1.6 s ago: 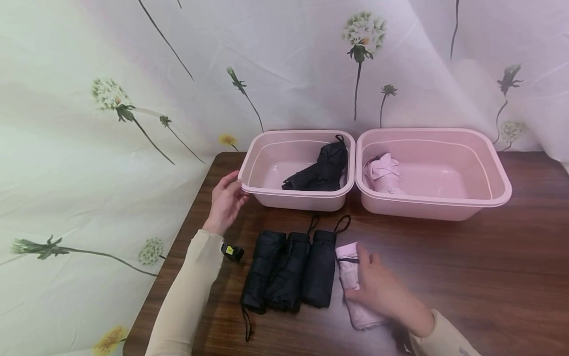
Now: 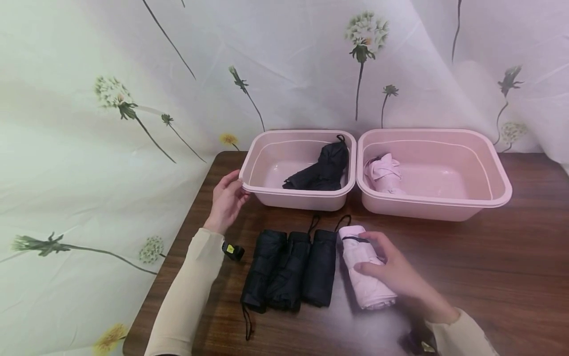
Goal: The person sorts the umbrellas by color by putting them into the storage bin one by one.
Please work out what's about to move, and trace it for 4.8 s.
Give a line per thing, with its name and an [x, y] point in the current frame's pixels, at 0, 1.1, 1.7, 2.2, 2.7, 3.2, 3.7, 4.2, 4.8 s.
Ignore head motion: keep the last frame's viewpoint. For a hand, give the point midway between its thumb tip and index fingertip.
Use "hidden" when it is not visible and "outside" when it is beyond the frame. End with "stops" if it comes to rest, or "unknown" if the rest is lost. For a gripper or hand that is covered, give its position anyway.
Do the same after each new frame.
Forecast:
pink folded umbrella: [365, 268] [397, 231] [422, 203] [444, 181] [450, 168] [450, 164] [446, 164] [422, 182] [422, 182]
right hand: [346, 250] [380, 216] [407, 191] [429, 169] [436, 155] [433, 150] [429, 150] [432, 155] [413, 158]

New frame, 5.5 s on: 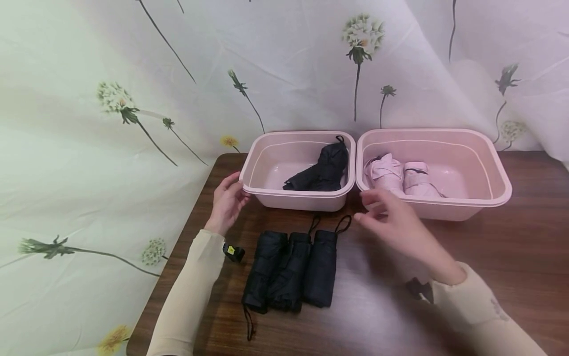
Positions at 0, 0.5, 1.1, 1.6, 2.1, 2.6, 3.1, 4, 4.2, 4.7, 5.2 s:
black sleeved umbrella: [320, 269] [320, 269] [320, 269] [321, 267] [334, 266] [339, 264] [338, 264] [335, 265] [335, 265] [336, 265] [338, 255]
right hand: [346, 205] [312, 241] [298, 254] [301, 256] [311, 257] [323, 253] [324, 254] [320, 250] [320, 251] [324, 250] [327, 241]

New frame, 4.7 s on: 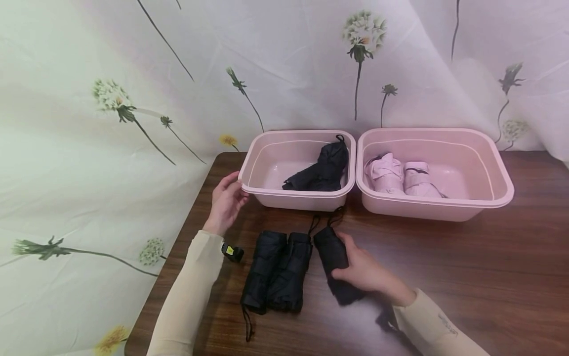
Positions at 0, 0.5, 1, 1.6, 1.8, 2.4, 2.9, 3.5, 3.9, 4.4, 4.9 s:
black sleeved umbrella: [336, 266] [337, 257] [339, 244] [338, 218] [337, 208] [327, 178] [315, 165] [304, 161] [301, 159] [296, 159] [271, 173]
right hand: [324, 251] [326, 242] [328, 232] [330, 206] [330, 197] [326, 170] [313, 157] [304, 154] [300, 153] [295, 153] [291, 150]

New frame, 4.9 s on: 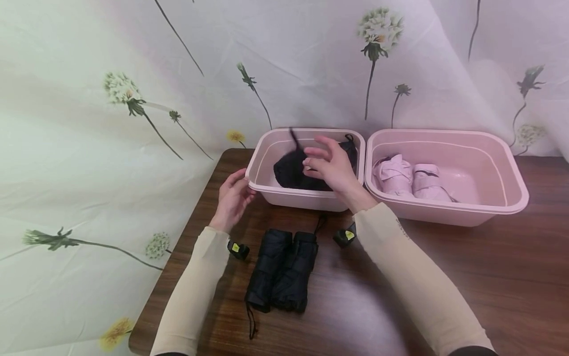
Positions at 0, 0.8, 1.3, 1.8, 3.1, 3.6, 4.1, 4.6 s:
black folded umbrella: [297, 273] [297, 273] [297, 273] [297, 273] [295, 272] [304, 274] [312, 273] [312, 273]
right hand: [300, 148] [300, 155] [283, 186] [297, 223] [273, 260] [281, 260] [297, 254] [298, 258]

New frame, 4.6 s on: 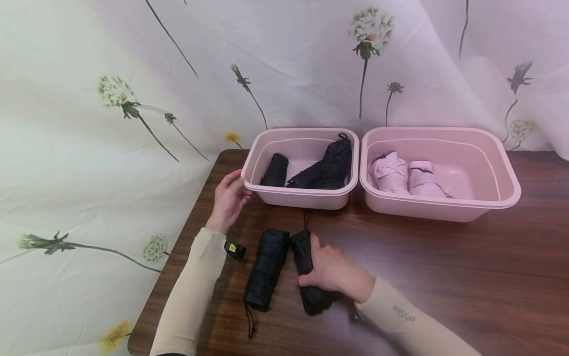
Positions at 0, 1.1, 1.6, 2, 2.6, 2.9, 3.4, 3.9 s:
black folded umbrella: [309, 272] [311, 272] [312, 263] [312, 253] [314, 231] [319, 221] [322, 198] [323, 177]
right hand: [295, 257] [297, 253] [298, 244] [298, 240] [302, 222] [309, 208] [315, 191] [317, 170]

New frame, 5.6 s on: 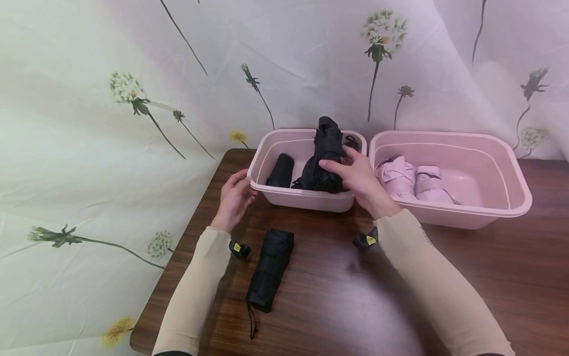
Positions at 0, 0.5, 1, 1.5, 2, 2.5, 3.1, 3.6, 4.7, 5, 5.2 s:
black folded umbrella: [326, 156] [296, 172] stops
black sleeved umbrella: [270, 270] [270, 270] [270, 270] [270, 270] [270, 270] [271, 270] [270, 270] [275, 274] [284, 284] stops
right hand: [317, 153] [319, 155] [312, 165] [291, 187] [268, 236] [260, 268] [260, 268] [259, 270] [273, 279] [276, 277] [278, 278]

